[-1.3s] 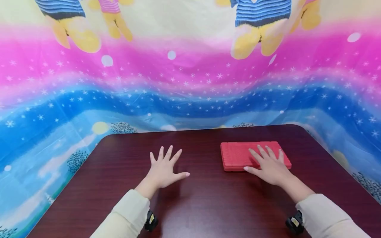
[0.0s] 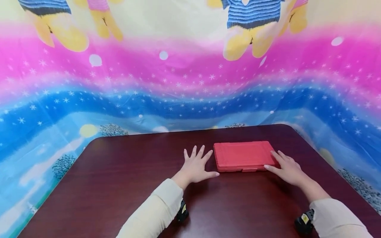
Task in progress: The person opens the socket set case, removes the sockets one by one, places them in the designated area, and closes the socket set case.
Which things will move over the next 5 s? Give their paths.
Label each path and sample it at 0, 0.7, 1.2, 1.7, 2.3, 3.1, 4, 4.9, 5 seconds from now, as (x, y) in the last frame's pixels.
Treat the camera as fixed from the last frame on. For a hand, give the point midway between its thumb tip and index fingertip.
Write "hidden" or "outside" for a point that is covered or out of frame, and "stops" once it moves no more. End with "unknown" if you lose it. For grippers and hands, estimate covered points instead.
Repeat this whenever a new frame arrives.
red plastic socket set case: (245, 156) (245, 156) (245, 156) (244, 156) (237, 159) (225, 162) (208, 168) (191, 174) (189, 174)
right hand: (272, 159) (269, 157) (269, 156) (268, 157) (262, 160) (250, 164) (234, 169) (218, 174) (216, 175)

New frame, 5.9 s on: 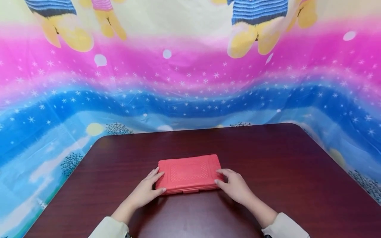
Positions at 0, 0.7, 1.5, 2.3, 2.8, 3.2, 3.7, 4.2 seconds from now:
right hand: (217, 176) (202, 192) (200, 195) (200, 194) (199, 189) (196, 189) stops

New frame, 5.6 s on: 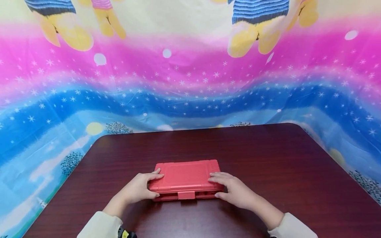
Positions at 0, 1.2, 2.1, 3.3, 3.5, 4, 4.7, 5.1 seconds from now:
red plastic socket set case: (186, 180) (184, 188) (183, 188) (185, 182) (185, 182) (185, 184) (185, 186) (186, 188)
left hand: (164, 186) (152, 179) (158, 199) (162, 203) stops
right hand: (214, 188) (213, 173) (212, 161) (215, 144) (215, 143) (215, 143) (215, 152) (216, 158)

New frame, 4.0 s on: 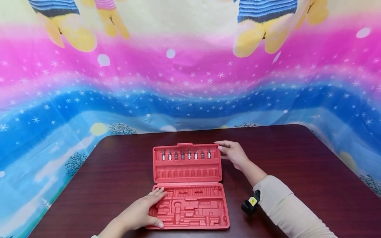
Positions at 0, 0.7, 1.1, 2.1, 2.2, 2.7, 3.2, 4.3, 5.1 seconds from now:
small metal bit socket: (209, 155) (209, 157) (208, 161) (208, 161) (208, 161) (208, 161) (208, 162) (209, 159) (219, 157)
right hand: (219, 145) (219, 153) (220, 160) (215, 158) (214, 159) (210, 157) (210, 156) (210, 156) (221, 153)

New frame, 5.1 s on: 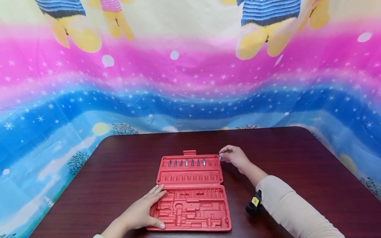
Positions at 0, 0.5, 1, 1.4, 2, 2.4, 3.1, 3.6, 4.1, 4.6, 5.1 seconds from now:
small metal bit socket: (221, 157) (229, 158) (237, 160) (240, 165) (241, 172) stops
right hand: (222, 154) (231, 154) (239, 156) (243, 162) (242, 170) (242, 169) (241, 168) (241, 168) (241, 169) (240, 169) (238, 165)

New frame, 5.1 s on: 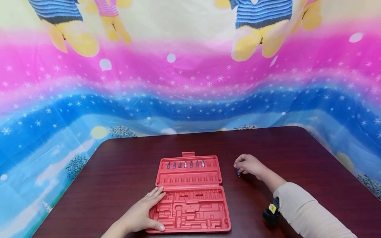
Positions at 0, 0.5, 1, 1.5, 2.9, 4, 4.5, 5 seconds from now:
small metal bit socket: (203, 163) (203, 163) (203, 163) (203, 163) (203, 164) (204, 161) (207, 162) (214, 160)
right hand: (237, 165) (226, 163) (216, 162) (208, 162) (204, 161) (205, 157) (208, 158) (216, 156)

